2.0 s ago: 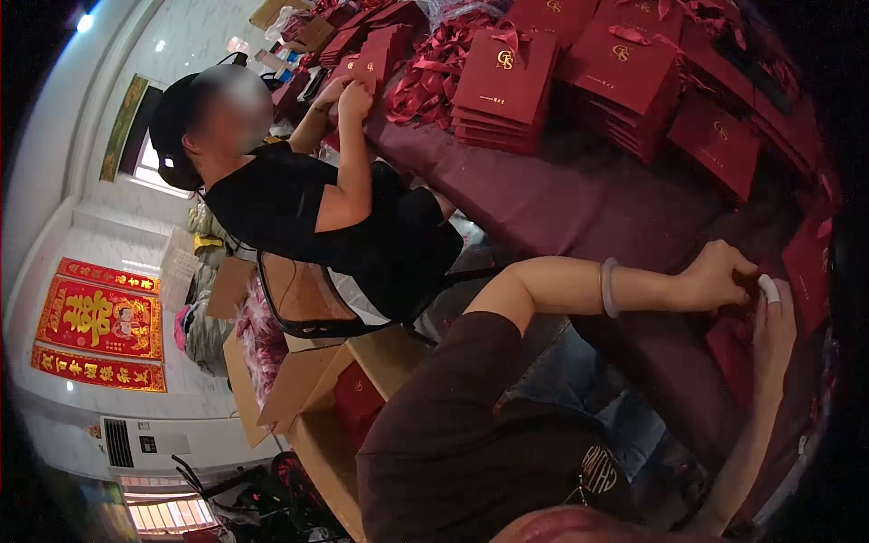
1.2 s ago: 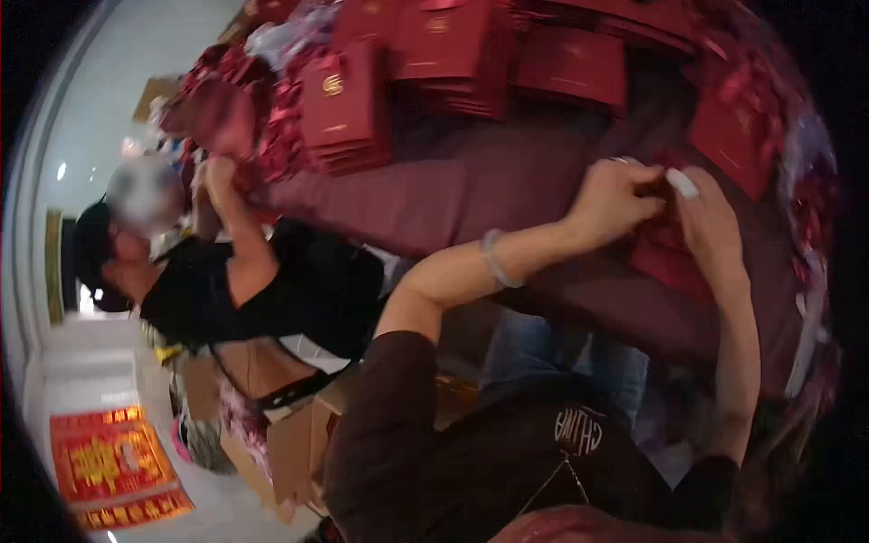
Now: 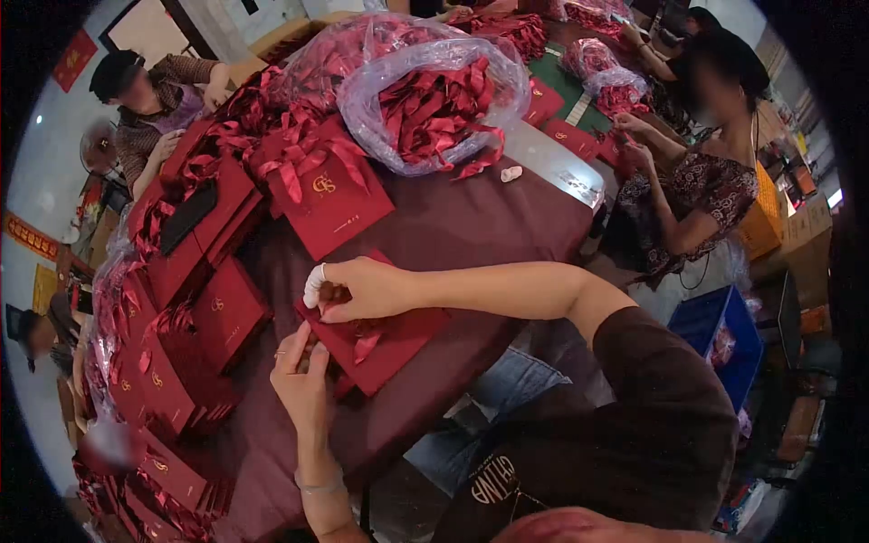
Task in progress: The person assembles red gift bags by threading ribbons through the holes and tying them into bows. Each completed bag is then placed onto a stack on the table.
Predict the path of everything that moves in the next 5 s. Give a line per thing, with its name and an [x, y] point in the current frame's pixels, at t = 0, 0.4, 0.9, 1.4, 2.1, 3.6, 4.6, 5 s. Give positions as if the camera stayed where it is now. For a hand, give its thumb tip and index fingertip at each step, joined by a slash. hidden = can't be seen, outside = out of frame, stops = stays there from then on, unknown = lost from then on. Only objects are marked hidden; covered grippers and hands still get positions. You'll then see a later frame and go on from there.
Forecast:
red gift bag with gold logo: [377, 326] [391, 337] [386, 333] [389, 335] [388, 331] [357, 300] [362, 307] [365, 313]
red satin ribbon: [364, 342] [377, 330] [341, 351] [345, 362] [336, 392] [279, 338] stops
small bunch of red ribbons: hidden hidden hidden hidden hidden hidden [454, 98] [390, 294]
left hand: [322, 350]/[308, 323] [323, 349]/[318, 344] [327, 399]/[319, 394] [350, 398]/[346, 401] [313, 422]/[310, 426] [338, 338]/[307, 339] [348, 342]/[302, 324] [344, 320]/[320, 289]
right hand: [329, 319]/[316, 305] [321, 269]/[320, 295] [320, 283]/[316, 295] [324, 289]/[316, 296] [323, 290]/[317, 301] [341, 258]/[339, 218] [456, 90]/[450, 69] [341, 226]/[318, 237]

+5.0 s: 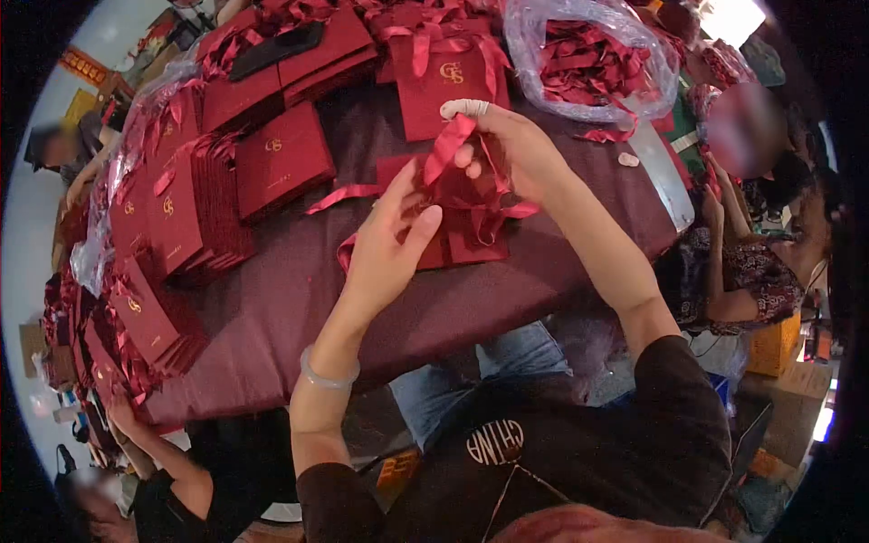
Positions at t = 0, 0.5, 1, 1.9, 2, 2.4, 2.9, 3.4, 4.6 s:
red gift bag with gold logo: [445, 217] [445, 217] [445, 217] [445, 217] [445, 217] [445, 217] [441, 212] [437, 201] [458, 212]
red satin ribbon: [447, 147] [305, 201] [349, 246] [437, 183] [437, 184] [432, 195] [506, 244] [503, 234] [514, 241]
small bunch of red ribbons: [492, 206] [507, 219] [625, 67] hidden hidden hidden hidden hidden hidden
left hand: [434, 210]/[419, 167] [259, 248]/[258, 216] [311, 269]/[317, 255] [402, 217]/[407, 199] [409, 217]/[417, 188] [404, 206]/[403, 188] [390, 234]/[373, 221] [398, 221]/[384, 185] [408, 228]/[401, 187]
right hand: [474, 115]/[443, 113] [528, 237]/[490, 180] [610, 65]/[628, 51] [459, 161]/[458, 168] [456, 161]/[454, 168] [431, 190]/[419, 158] [421, 204]/[420, 202] [429, 177]/[416, 174] [428, 187]/[423, 172]

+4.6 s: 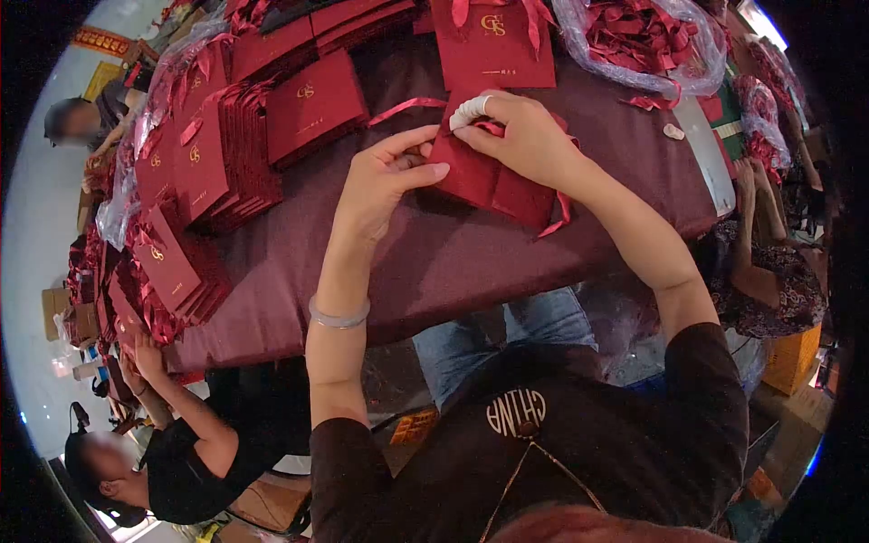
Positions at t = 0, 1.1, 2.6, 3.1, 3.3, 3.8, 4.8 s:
red gift bag with gold logo: [497, 163] [501, 161] [509, 143] [502, 142] [515, 139] [509, 151] [491, 175]
red satin ribbon: [554, 197] [570, 158] [552, 160] [572, 157] [578, 196] [584, 192] [474, 180]
left hand: [444, 174]/[438, 133] [449, 175]/[441, 137] [446, 180]/[443, 147] [454, 183]/[444, 147] [457, 178]/[457, 142] [458, 183]/[454, 150] [419, 187]/[425, 164]
right hand: [467, 133]/[461, 119] [468, 138]/[468, 128] [459, 187]/[453, 171] [462, 165]/[465, 154] [485, 158]/[479, 147] [487, 167]/[481, 161] [495, 193]/[442, 164]

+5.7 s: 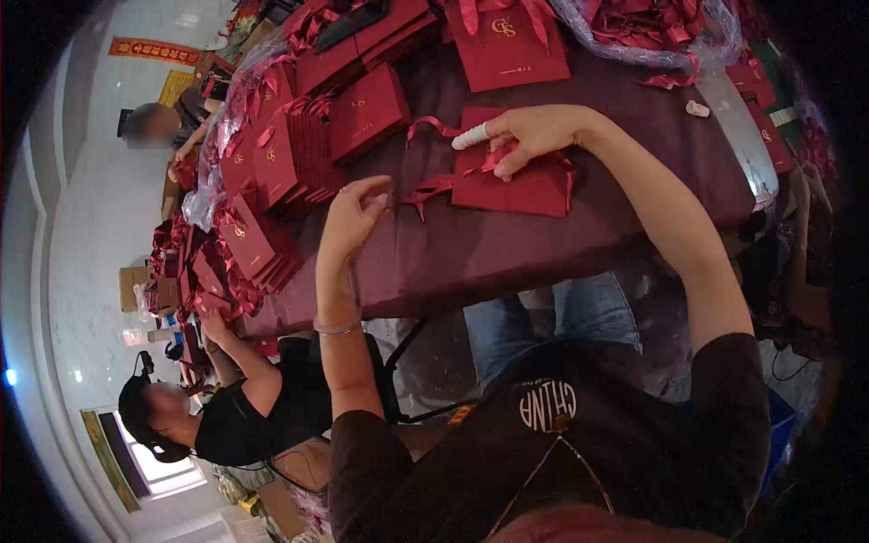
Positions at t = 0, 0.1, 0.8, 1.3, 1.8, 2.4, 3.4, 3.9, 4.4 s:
red gift bag with gold logo: [512, 163] [511, 163] [513, 152] [504, 141] [501, 144] [503, 147] [512, 150] stops
red satin ribbon: [475, 170] [492, 159] [521, 130] [520, 75] [519, 154] [514, 165] [512, 171] stops
left hand: [385, 197]/[384, 180] [392, 163]/[386, 147] [464, 139]/[451, 133] [450, 128]/[444, 121] [449, 127]/[443, 114] [459, 131]/[452, 111] [465, 134]/[459, 116] [475, 141]/[466, 118] [477, 145]/[464, 122]
right hand: [503, 178]/[459, 147] [502, 176]/[461, 149] [554, 100]/[544, 84] [532, 15]/[511, 11] [475, 109]/[467, 94] [476, 109]/[475, 100] [477, 116]/[480, 106] [483, 121]/[485, 112] [485, 127]/[486, 120]

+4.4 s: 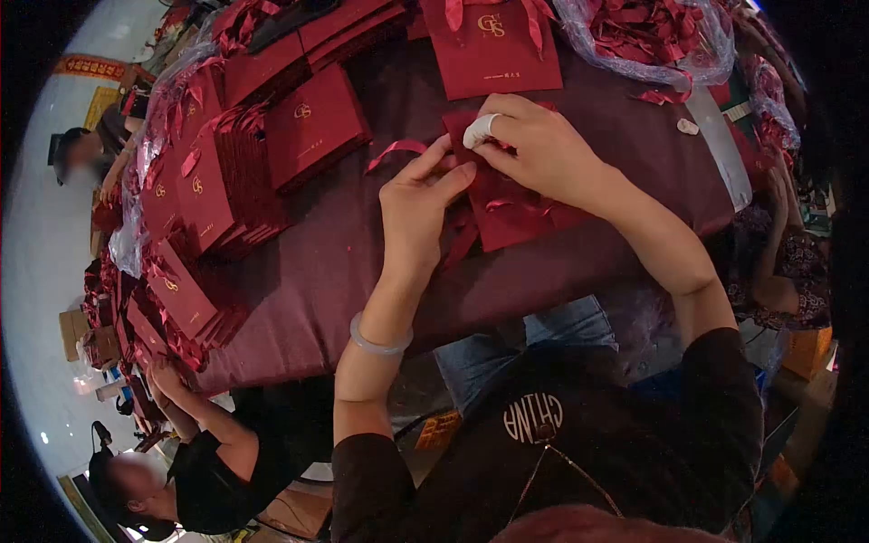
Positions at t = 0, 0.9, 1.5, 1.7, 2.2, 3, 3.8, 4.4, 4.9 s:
red gift bag with gold logo: [517, 178] [513, 175] [532, 184] [535, 179] [534, 174] [530, 178] [532, 180] [523, 183] [530, 194]
red satin ribbon: [395, 149] [395, 149] [395, 149] [395, 149] [395, 149] [395, 149] [448, 185] [401, 170] [392, 189]
red satin ribbon: [519, 204] [526, 200] [549, 191] [553, 174] [556, 137] [558, 177] [531, 167] [462, 175] [499, 234]
left hand: [469, 169]/[445, 138] [466, 167]/[446, 135] [472, 169]/[459, 141] [472, 178]/[465, 152] [474, 170]/[466, 155] [478, 174]/[472, 154] [445, 204]/[428, 199] [341, 189]/[330, 182] [496, 198]/[442, 176]
right hand: [481, 149]/[481, 139] [485, 142]/[482, 132] [489, 149]/[471, 119] [490, 128]/[473, 116] [501, 80]/[477, 100] [489, 151]/[467, 122] [485, 88]/[474, 127] [478, 147]/[471, 144] [558, 228]/[495, 143]

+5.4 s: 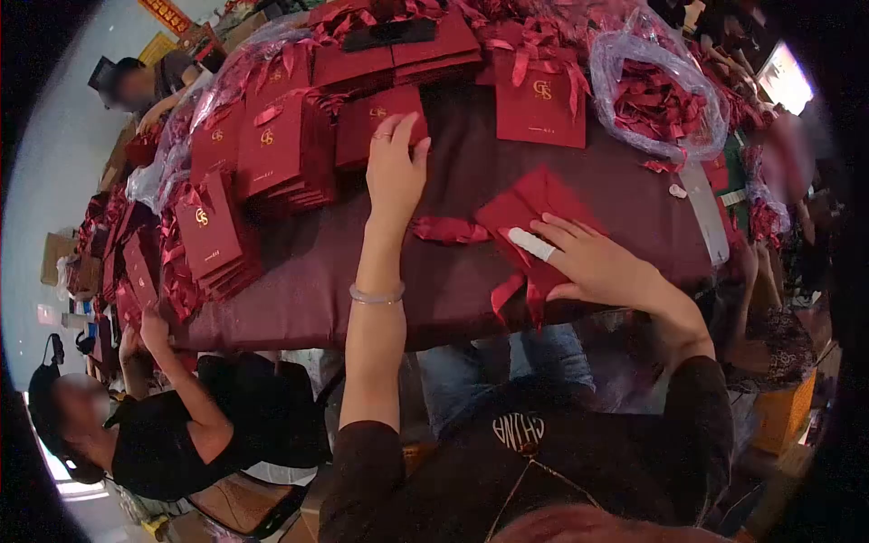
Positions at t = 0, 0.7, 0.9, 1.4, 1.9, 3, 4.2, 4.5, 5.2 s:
red gift bag with gold logo: [543, 231] [557, 111] stops
red gift bag with gold logo: [379, 126] [493, 190] [490, 197] [499, 209] [527, 219] [558, 205] [514, 168] [528, 170] [526, 159]
red satin ribbon: hidden hidden hidden hidden hidden hidden [583, 215] [603, 202] [605, 206]
left hand: [428, 139]/[414, 117] [543, 250]/[542, 222] [482, 175]/[456, 142] [478, 198]/[449, 174] [495, 207]/[466, 194] [509, 222]/[504, 181] [460, 190]/[455, 169] [485, 196]/[475, 179] [501, 205]/[488, 160]
right hand: [555, 290]/[520, 233] [589, 73]/[601, 59] [583, 88]/[604, 58] [661, 115]/[658, 105] [634, 107]/[638, 96] [650, 71]/[650, 60] [520, 168]/[516, 158] [514, 178]/[513, 168] [511, 185]/[514, 177]

